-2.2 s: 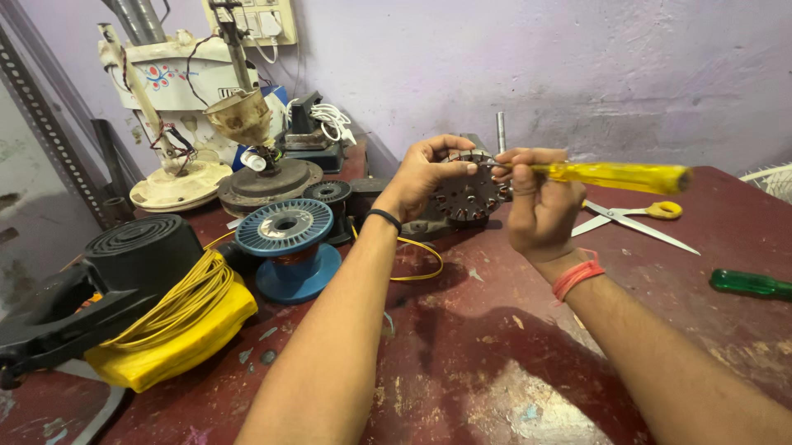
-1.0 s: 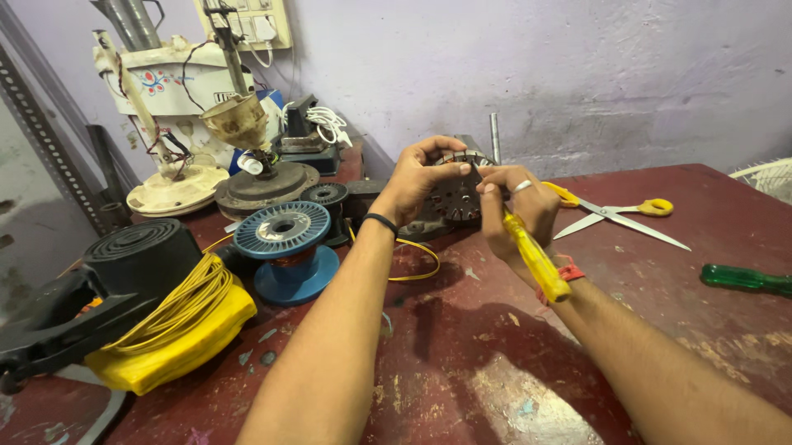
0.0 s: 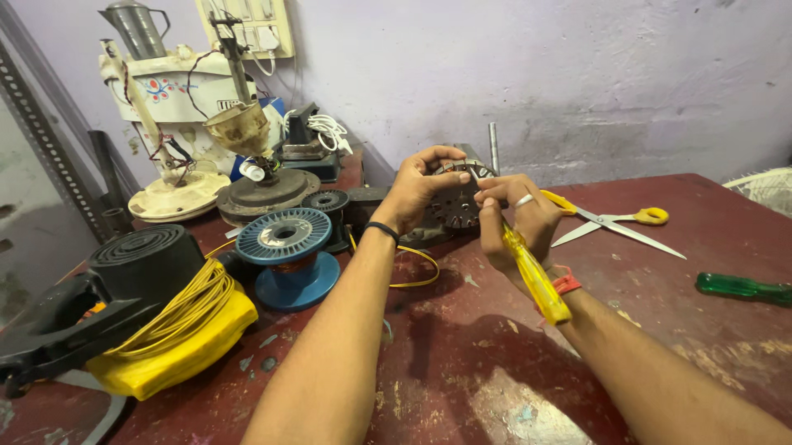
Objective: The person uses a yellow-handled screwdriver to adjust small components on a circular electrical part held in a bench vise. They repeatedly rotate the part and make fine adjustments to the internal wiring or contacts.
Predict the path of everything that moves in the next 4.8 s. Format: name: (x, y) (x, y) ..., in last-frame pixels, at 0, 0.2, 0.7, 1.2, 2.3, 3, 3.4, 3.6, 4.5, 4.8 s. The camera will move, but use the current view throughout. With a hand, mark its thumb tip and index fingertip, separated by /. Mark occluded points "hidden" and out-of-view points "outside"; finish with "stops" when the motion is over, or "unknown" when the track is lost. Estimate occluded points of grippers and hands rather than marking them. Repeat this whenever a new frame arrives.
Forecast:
yellow-handled screwdriver: (523, 257) (516, 254) (480, 242) (491, 240) (575, 214) (596, 176) (574, 204) (564, 220) (547, 232) (602, 152)
right hand: (493, 195)/(488, 197) (487, 195)/(483, 195) (468, 185)/(473, 188) (471, 182)/(477, 186) (520, 176)/(511, 172) (497, 168)/(499, 165) (488, 177)/(492, 179) (487, 179)/(490, 181) (485, 183)/(493, 183) (536, 174)/(555, 164)

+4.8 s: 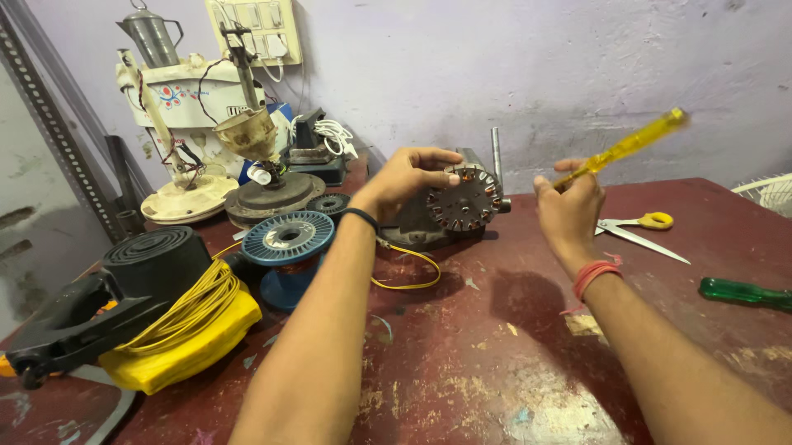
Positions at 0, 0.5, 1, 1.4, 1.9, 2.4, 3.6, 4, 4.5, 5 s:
yellow-handled screwdriver: (606, 157) (551, 217) (524, 232) stops
left hand: (454, 184)/(462, 163) (455, 231)/(430, 241) (449, 246)/(456, 251) (455, 236)/(459, 238) (475, 141)/(488, 144) (467, 124)/(485, 159) (492, 151)/(488, 162) (476, 152)/(480, 160) (478, 153)/(474, 153) (465, 138)/(477, 156)
right hand: (540, 179)/(559, 169) (531, 246)/(537, 243) (530, 180)/(536, 176) (481, 193)/(472, 181) (474, 184)/(478, 177) (472, 186)/(480, 180) (445, 211)/(449, 202) (449, 216)/(452, 212) (457, 210)/(461, 206) (458, 205)/(465, 201)

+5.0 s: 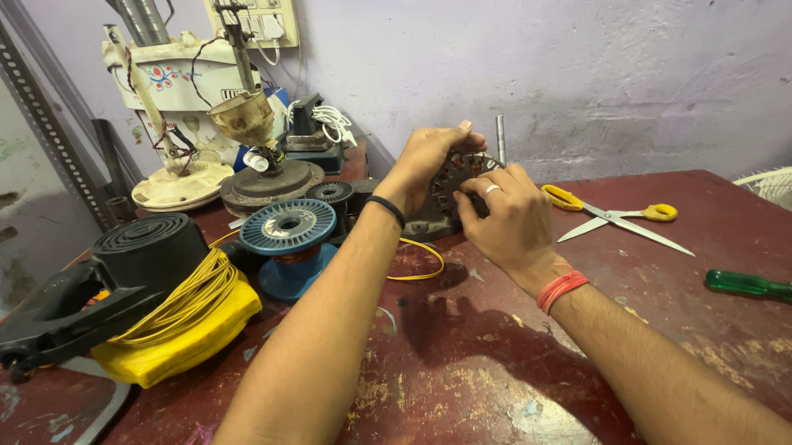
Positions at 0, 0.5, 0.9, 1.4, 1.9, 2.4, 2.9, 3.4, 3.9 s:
left hand: (468, 125)/(480, 145) (465, 133)/(477, 152) (466, 139)/(471, 159) (469, 147)/(471, 163) (469, 148)/(472, 160) (476, 169)/(484, 146) (478, 167)/(476, 155) (477, 174)/(480, 162) (473, 160)/(479, 134)
right hand: (460, 194)/(468, 190) (458, 199)/(465, 196) (447, 208)/(458, 211) (432, 226)/(449, 234) (427, 237)/(443, 244) (428, 233)/(438, 235) (428, 243)/(438, 245) (411, 299)/(414, 293) (505, 166)/(501, 167)

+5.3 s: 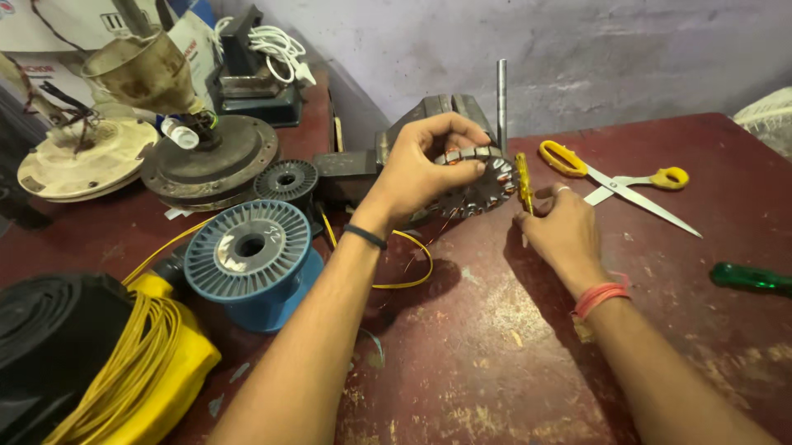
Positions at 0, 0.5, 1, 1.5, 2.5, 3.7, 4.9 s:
yellow-handled screwdriver: (525, 192) (522, 206) (516, 232) (677, 163) (555, 48) (715, 79) (607, 212)
left hand: (480, 170)/(484, 145) (474, 214)/(472, 189) (472, 224)/(469, 194) (471, 224)/(456, 186) (473, 223)/(455, 193) (466, 233)/(460, 206) (424, 251)/(402, 220)
right hand: (521, 213)/(535, 200) (518, 237)/(527, 230) (528, 256)/(530, 245) (626, 205)/(617, 203) (495, 161)/(500, 141) (515, 222)/(511, 212) (547, 299)/(549, 307)

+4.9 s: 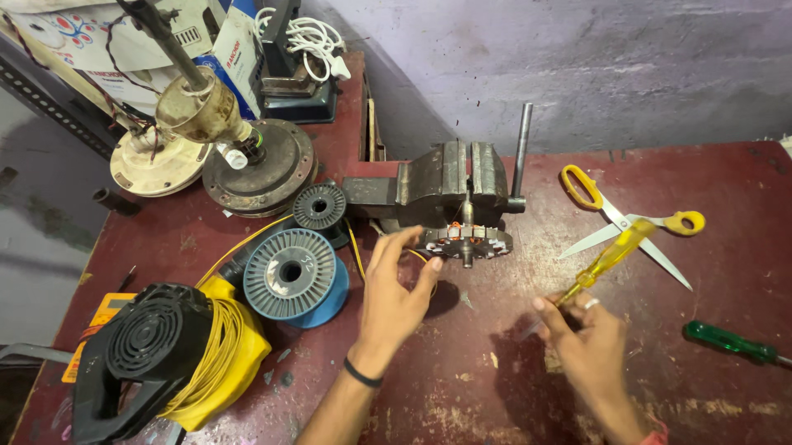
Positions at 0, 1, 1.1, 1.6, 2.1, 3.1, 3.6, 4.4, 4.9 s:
yellow-handled screwdriver: (592, 274) (541, 314) stops
left hand: (436, 261)/(420, 230) (445, 351)/(452, 354) (447, 351)/(455, 351) (458, 297)/(466, 312) (453, 239)/(469, 270) (481, 257)/(472, 290) (475, 258)/(459, 294) (471, 272)/(451, 305) (465, 280)/(441, 312)
right hand: (545, 303)/(547, 308) (523, 284)/(538, 255) (497, 283)/(507, 249) (481, 259)/(484, 243) (482, 253)/(491, 233) (482, 249)/(477, 220) (480, 248)/(475, 221) (484, 246)/(477, 225) (474, 250)/(477, 225)

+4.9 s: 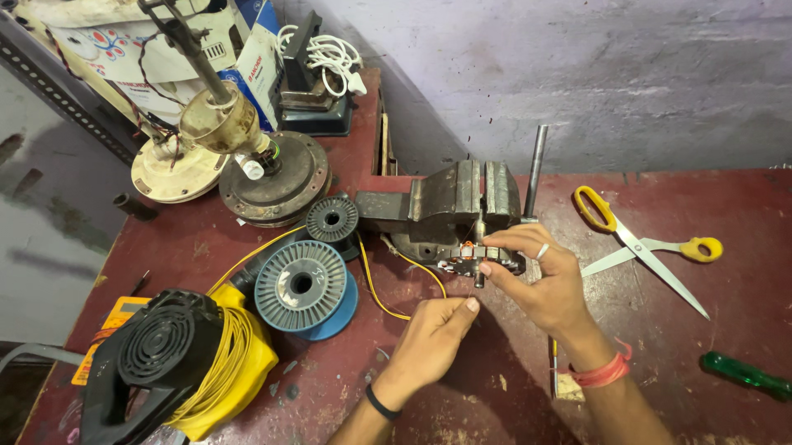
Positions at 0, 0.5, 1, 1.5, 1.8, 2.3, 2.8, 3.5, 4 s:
blue wire spool: (304, 289) (304, 289) (304, 289) (307, 282) (315, 284) (337, 286) (322, 286) (308, 286) (297, 280)
thin copper wire: (471, 292) (464, 297) hidden hidden hidden (401, 351) (405, 360) (395, 381) (397, 382)
left hand: (473, 298)/(448, 329) (465, 319)/(453, 337) (376, 331)/(365, 301) (332, 317)/(325, 275) (352, 303)/(325, 270) (364, 316)/(352, 265) (330, 326)/(337, 274) (319, 325)/(324, 273) (310, 314)/(309, 263)
right hand: (483, 268)/(487, 243) (480, 265)/(487, 239) (457, 329)/(457, 313) (370, 322)/(372, 262) (392, 333)/(384, 326) (420, 369)/(419, 362) (433, 395)/(438, 391) (431, 426)/(431, 416) (422, 423)/(427, 412)

